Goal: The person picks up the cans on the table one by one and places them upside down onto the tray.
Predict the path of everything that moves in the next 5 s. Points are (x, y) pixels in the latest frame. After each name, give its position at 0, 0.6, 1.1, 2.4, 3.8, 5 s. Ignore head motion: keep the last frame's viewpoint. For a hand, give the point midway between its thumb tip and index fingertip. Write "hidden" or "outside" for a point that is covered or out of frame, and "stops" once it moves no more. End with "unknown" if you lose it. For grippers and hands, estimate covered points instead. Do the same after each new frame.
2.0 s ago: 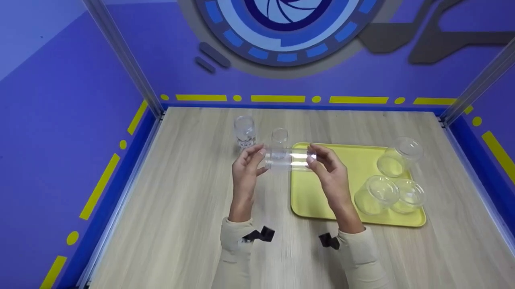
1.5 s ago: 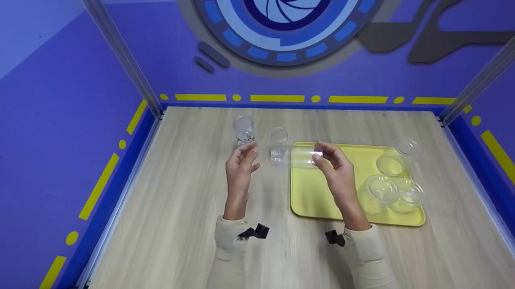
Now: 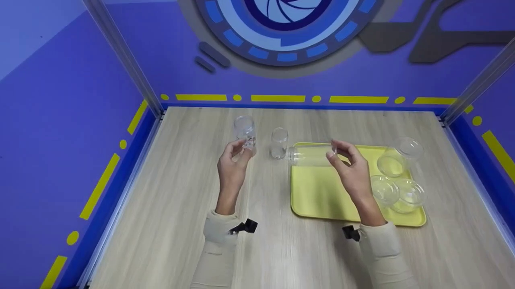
slim clear plastic can: (311, 156) (317, 155) (322, 154) (334, 153) (348, 156) (359, 159)
left hand: (251, 148) (248, 145) (245, 144) (245, 143) (245, 133) (245, 125)
right hand: (333, 151) (338, 148) (340, 147) (347, 146) (357, 145) (362, 145)

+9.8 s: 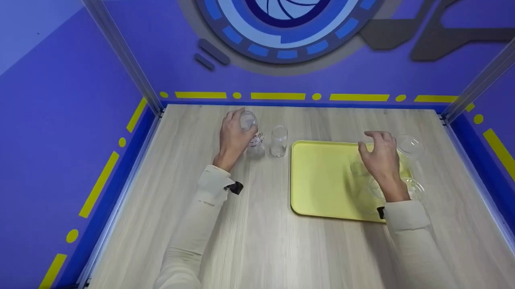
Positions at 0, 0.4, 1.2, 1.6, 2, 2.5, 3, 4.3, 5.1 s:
clear can with floral label: (252, 134) (254, 136) (253, 138) (252, 139) (251, 140) (253, 141) (255, 143) (258, 147) (263, 151)
left hand: (253, 120) (253, 122) (245, 126) (242, 127) (238, 129) (234, 132) (234, 134) (233, 141) (239, 146)
right hand: (364, 141) (364, 142) (359, 146) (358, 149) (356, 150) (353, 151) (352, 152) (351, 154) (342, 156)

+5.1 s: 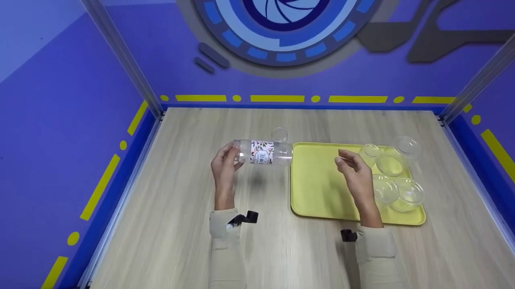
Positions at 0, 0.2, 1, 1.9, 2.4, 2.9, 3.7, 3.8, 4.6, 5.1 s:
clear can with floral label: (262, 153) (263, 153) (270, 155) (282, 158) (284, 158) (285, 158) (288, 160) stops
left hand: (239, 148) (239, 149) (246, 151) (257, 153) (259, 153) (260, 153) (263, 155) stops
right hand: (341, 157) (338, 158) (330, 158) (325, 158) (322, 157) stops

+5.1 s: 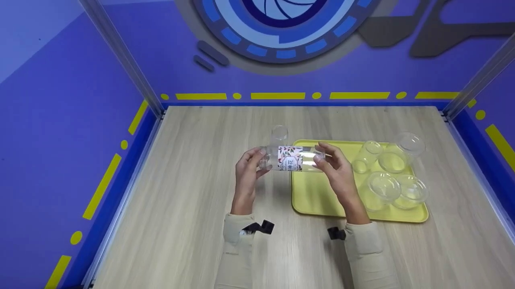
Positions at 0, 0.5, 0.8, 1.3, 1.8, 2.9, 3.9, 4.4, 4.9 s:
clear can with floral label: (292, 158) (296, 159) (298, 159) (302, 158) (306, 157) (312, 158) (317, 160) (320, 161) (323, 166)
left hand: (267, 153) (267, 152) (267, 151) (265, 148) (266, 146) (268, 139) (270, 134) (271, 133) (273, 132)
right hand: (320, 155) (324, 155) (326, 155) (331, 153) (335, 153) (341, 151) stops

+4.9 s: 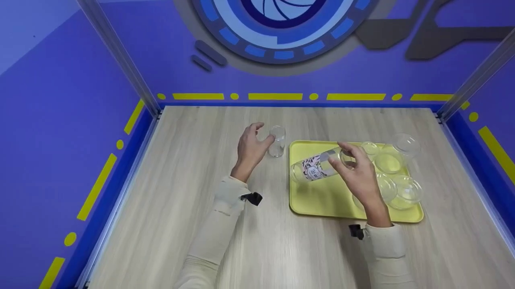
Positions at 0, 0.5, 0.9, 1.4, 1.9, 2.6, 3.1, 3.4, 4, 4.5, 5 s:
clear can with floral label: (320, 166) (323, 168) (323, 171) (322, 173) (321, 176) (321, 179) stops
left hand: (271, 133) (274, 132) (276, 132) (277, 132) (280, 133) (283, 134) stops
right hand: (337, 154) (335, 156) (334, 159) (331, 160) (328, 163) (326, 166) (324, 168) (323, 169) (321, 171) stops

